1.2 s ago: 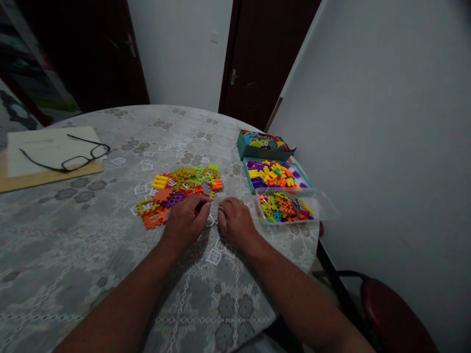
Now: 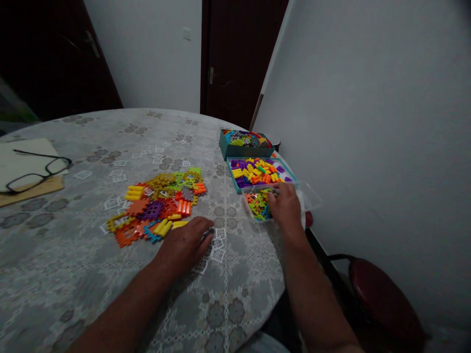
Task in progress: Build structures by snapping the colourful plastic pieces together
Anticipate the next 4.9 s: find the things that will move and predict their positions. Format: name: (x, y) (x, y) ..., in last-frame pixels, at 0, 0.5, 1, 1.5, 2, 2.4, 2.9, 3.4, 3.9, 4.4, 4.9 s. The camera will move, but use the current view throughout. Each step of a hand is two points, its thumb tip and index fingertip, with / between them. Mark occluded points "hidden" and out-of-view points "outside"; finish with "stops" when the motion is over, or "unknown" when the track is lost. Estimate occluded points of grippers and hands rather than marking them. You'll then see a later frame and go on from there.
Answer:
grey plastic connector piece: hidden hidden hidden (206, 233) (206, 233) (207, 230) (203, 225) (266, 198) hidden hidden hidden
bunch of orange and yellow tube blocks: (184, 207) (184, 207) (184, 207) (184, 207) (184, 207) (184, 207) (184, 207) (184, 207) (184, 207) (191, 218) (196, 217)
purple gear piece: (152, 211) (152, 211) (152, 211) (152, 211) (152, 211) (152, 211) (152, 211) (152, 211) (152, 211) (177, 215) (185, 214)
left hand: (211, 234)/(215, 230) (210, 234)/(214, 228) (210, 235)/(214, 229) (169, 206)/(172, 202) (151, 202)/(154, 198) (158, 206)/(163, 200) (153, 200)/(154, 197) (117, 201)/(115, 195) (141, 206)/(140, 201) (165, 212)/(165, 208) (181, 213)/(178, 202)
right hand: (273, 192)/(273, 188) (249, 211)/(248, 208) (249, 203)/(250, 202) (239, 214)/(242, 208) (213, 231)/(209, 222) (206, 234)/(204, 227) (204, 232)/(201, 222) (262, 197)/(259, 190) (196, 233)/(192, 212) (196, 235)/(188, 211) (198, 227)/(194, 214)

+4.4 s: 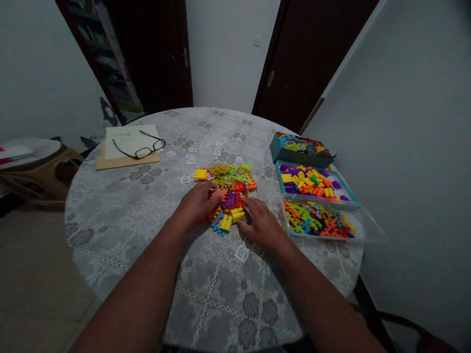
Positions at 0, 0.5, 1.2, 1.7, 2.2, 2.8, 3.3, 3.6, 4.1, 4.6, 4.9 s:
bunch of orange and yellow tube blocks: (238, 207) (242, 207) (258, 201) (271, 199) (329, 179) hidden hidden hidden hidden hidden hidden
small yellow tube block: hidden hidden (236, 212) (236, 212) (236, 212) (236, 212) (236, 212) (233, 214) (256, 210) stops
yellow tube block: (225, 223) (225, 223) (225, 223) (225, 223) (225, 223) (225, 223) (225, 223) (225, 223) (225, 223) (226, 237) (235, 226)
blue square frame piece: (219, 226) (219, 226) (219, 226) (219, 226) (219, 226) (219, 226) (219, 226) (219, 226) (219, 226) (219, 226) (232, 221)
purple gear piece: (230, 200) (239, 201) hidden hidden (218, 196) (216, 191) (213, 188) (213, 185) (210, 180) (208, 182) (209, 183)
left hand: (220, 195)/(219, 192) (234, 199)/(232, 190) (231, 199)/(231, 190) (227, 187)/(226, 189) (224, 200)/(223, 184) (218, 192)/(215, 193) (217, 188)/(214, 190) (216, 186)/(212, 185) (208, 183)/(205, 180) (209, 186)/(208, 183) (210, 186)/(209, 183)
right hand: (241, 223)/(238, 200) (244, 217)/(241, 204) (252, 206)/(252, 195) (267, 195)/(268, 189) (324, 179)/(326, 171) (326, 180)/(326, 175) (256, 213)/(250, 207) (238, 221)/(232, 215) (253, 215)/(249, 207) (227, 246)/(219, 235) (238, 232)/(230, 222)

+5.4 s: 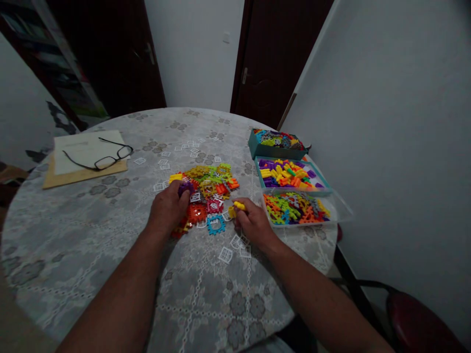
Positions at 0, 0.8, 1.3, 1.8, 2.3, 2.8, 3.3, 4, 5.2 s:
small yellow tube block: (239, 206) (267, 188) (317, 172) (304, 169) hidden hidden hidden hidden hidden
yellow tube block: (233, 212) (252, 193) (310, 178) hidden hidden hidden hidden hidden hidden
purple gear piece: (185, 189) (183, 188) (185, 188) (185, 188) (186, 188) (185, 188) (198, 198) (208, 198) (207, 199)
orange gear pieces: (197, 213) (197, 213) (197, 213) (197, 213) (197, 213) (197, 213) (214, 202) (225, 211) hidden
left hand: (187, 191)/(186, 189) (186, 189)/(183, 185) (188, 189)/(185, 185) (188, 189)/(185, 186) (188, 190)/(187, 186) (188, 190)/(188, 185) (203, 201)/(205, 195) (213, 198)/(214, 198) (209, 196)/(211, 196)
right hand: (235, 210)/(231, 204) (260, 188)/(257, 184) (308, 170)/(308, 170) (301, 170)/(301, 166) (288, 182)/(282, 178) (227, 219)/(223, 210) (222, 209)/(225, 192) (228, 208)/(225, 211) unknown

